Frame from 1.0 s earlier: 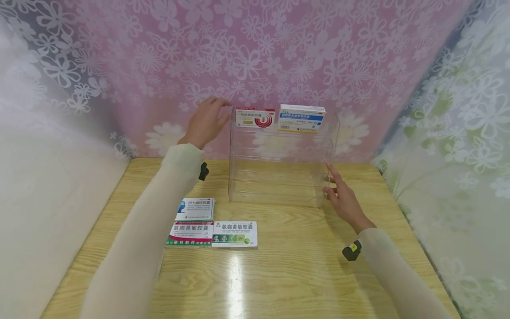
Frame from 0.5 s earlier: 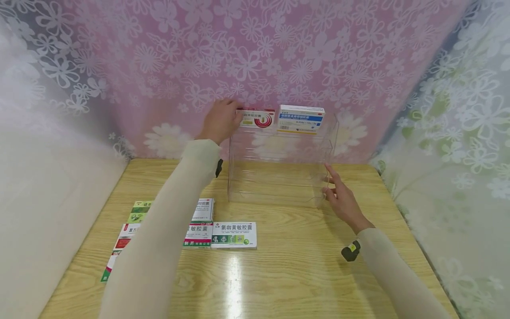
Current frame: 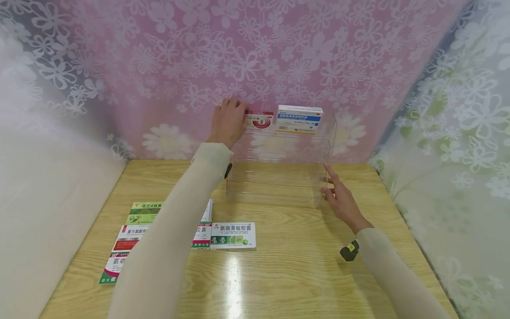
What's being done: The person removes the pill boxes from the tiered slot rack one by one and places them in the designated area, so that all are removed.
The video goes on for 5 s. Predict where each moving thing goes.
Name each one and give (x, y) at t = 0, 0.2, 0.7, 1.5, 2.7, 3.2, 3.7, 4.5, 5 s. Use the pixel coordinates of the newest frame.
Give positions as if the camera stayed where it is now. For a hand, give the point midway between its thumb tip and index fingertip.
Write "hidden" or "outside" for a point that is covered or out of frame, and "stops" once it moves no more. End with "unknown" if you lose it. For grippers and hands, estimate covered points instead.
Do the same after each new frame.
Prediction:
white pill box with red swirl: (254, 120) (256, 118) (255, 108) (197, 191) (178, 262) (183, 261) stops
left hand: (252, 113) (254, 110) (249, 104) (196, 185) (181, 251) (186, 247) (215, 196) (277, 126) (289, 111)

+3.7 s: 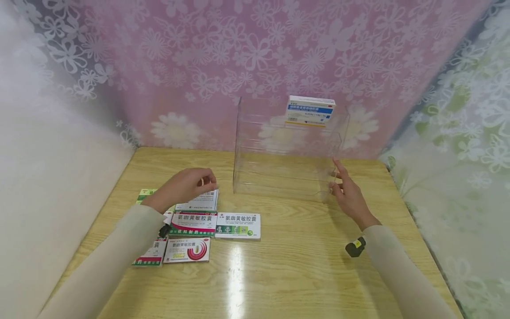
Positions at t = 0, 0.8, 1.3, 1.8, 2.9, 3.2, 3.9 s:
white pill box with blue and yellow stripes: (310, 112) (310, 112) (310, 112) (312, 102) (245, 196) (235, 225) (232, 254)
left hand: (222, 188) (287, 118) (301, 103) (300, 97) (234, 192) (225, 217) (223, 240)

